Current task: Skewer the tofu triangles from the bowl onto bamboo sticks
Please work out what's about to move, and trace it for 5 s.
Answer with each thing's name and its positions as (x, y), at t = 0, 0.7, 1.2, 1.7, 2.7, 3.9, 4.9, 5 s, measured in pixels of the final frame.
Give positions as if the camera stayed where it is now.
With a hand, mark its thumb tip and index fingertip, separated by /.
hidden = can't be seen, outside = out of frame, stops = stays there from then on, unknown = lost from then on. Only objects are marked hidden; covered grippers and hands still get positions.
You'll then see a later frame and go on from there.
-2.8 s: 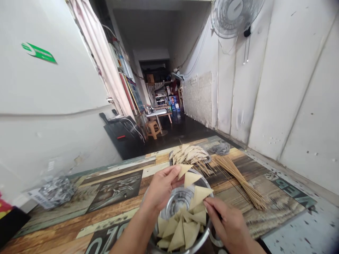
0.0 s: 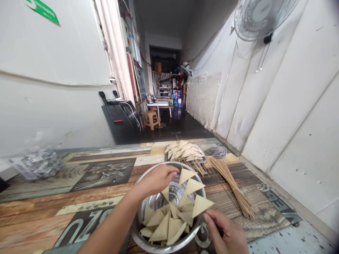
bamboo skewer with tofu triangles: (194, 190) (188, 186) (186, 186) (186, 184) (185, 175) (183, 177) (192, 153) (191, 153)
tofu triangle: (186, 175) (180, 164) (178, 163) (178, 159) (176, 155) (175, 159) (184, 147) (184, 147)
left hand: (178, 176)/(182, 176) (182, 167)/(185, 168) (181, 165)/(181, 166) (181, 163)/(183, 164) (185, 166)/(189, 170) (191, 174)/(193, 180) (171, 187)/(169, 196) (171, 188)/(169, 197)
right hand: (208, 218)/(203, 218) (197, 209)/(191, 207) (196, 212)/(191, 211) (197, 209)/(191, 210) (196, 199)/(190, 201) (196, 202)/(190, 195) (202, 160)/(203, 158) (202, 160)/(204, 158)

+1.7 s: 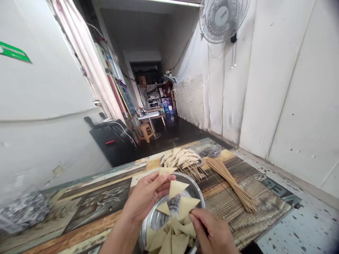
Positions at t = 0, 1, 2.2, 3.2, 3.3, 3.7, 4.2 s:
bamboo skewer with tofu triangles: (180, 195) (177, 186) (175, 188) (186, 159) (186, 159) hidden hidden
tofu triangle: (167, 171) (164, 167) (164, 171) (177, 155) (178, 155) hidden hidden
left hand: (170, 174)/(173, 175) (174, 176)/(180, 179) (181, 184)/(185, 188) (166, 201)/(167, 211) (167, 202)/(168, 212) (164, 204)/(165, 204) (165, 202)/(165, 203)
right hand: (194, 218)/(189, 221) (190, 208)/(185, 212) (191, 212)/(184, 206) (197, 163)/(198, 161) (197, 163)/(199, 161) (228, 175)/(229, 172) (228, 179)/(229, 175)

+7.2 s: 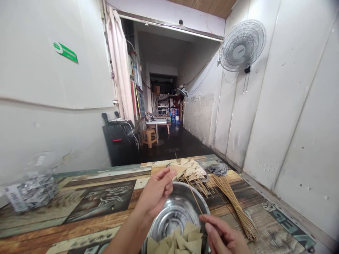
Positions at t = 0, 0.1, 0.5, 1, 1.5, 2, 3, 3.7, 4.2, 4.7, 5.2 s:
tofu triangle: (177, 170) (178, 170) (174, 171) (176, 174) (176, 176) (177, 177) (180, 178) (181, 178) (175, 174) (198, 189) (211, 200)
thin bamboo skewer: hidden (193, 196) (186, 190) (187, 195) (186, 197) (188, 197) (186, 197) (186, 196) (182, 190) (201, 198) (214, 208)
left hand: (177, 171)/(173, 172) (177, 174)/(174, 173) (169, 168)/(176, 169) (173, 175)/(173, 174) (174, 175)/(174, 174) (175, 176)/(175, 174) (178, 177)/(180, 177) (178, 177)/(178, 178) (173, 175)/(174, 174) (199, 211)/(201, 214) (190, 243)/(189, 228)

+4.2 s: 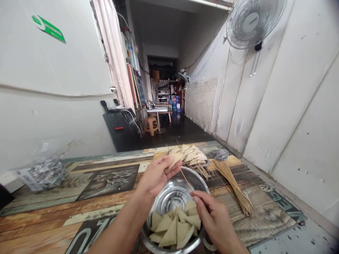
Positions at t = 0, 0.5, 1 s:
tofu triangle: (175, 158) (198, 171) (210, 181)
thin bamboo skewer: (183, 173) (201, 179) (214, 189)
left hand: (174, 159)/(175, 158) (199, 191)/(201, 194) (191, 217)/(190, 205)
right hand: (196, 197)/(189, 192) (212, 198)/(205, 195) (228, 212)/(221, 210)

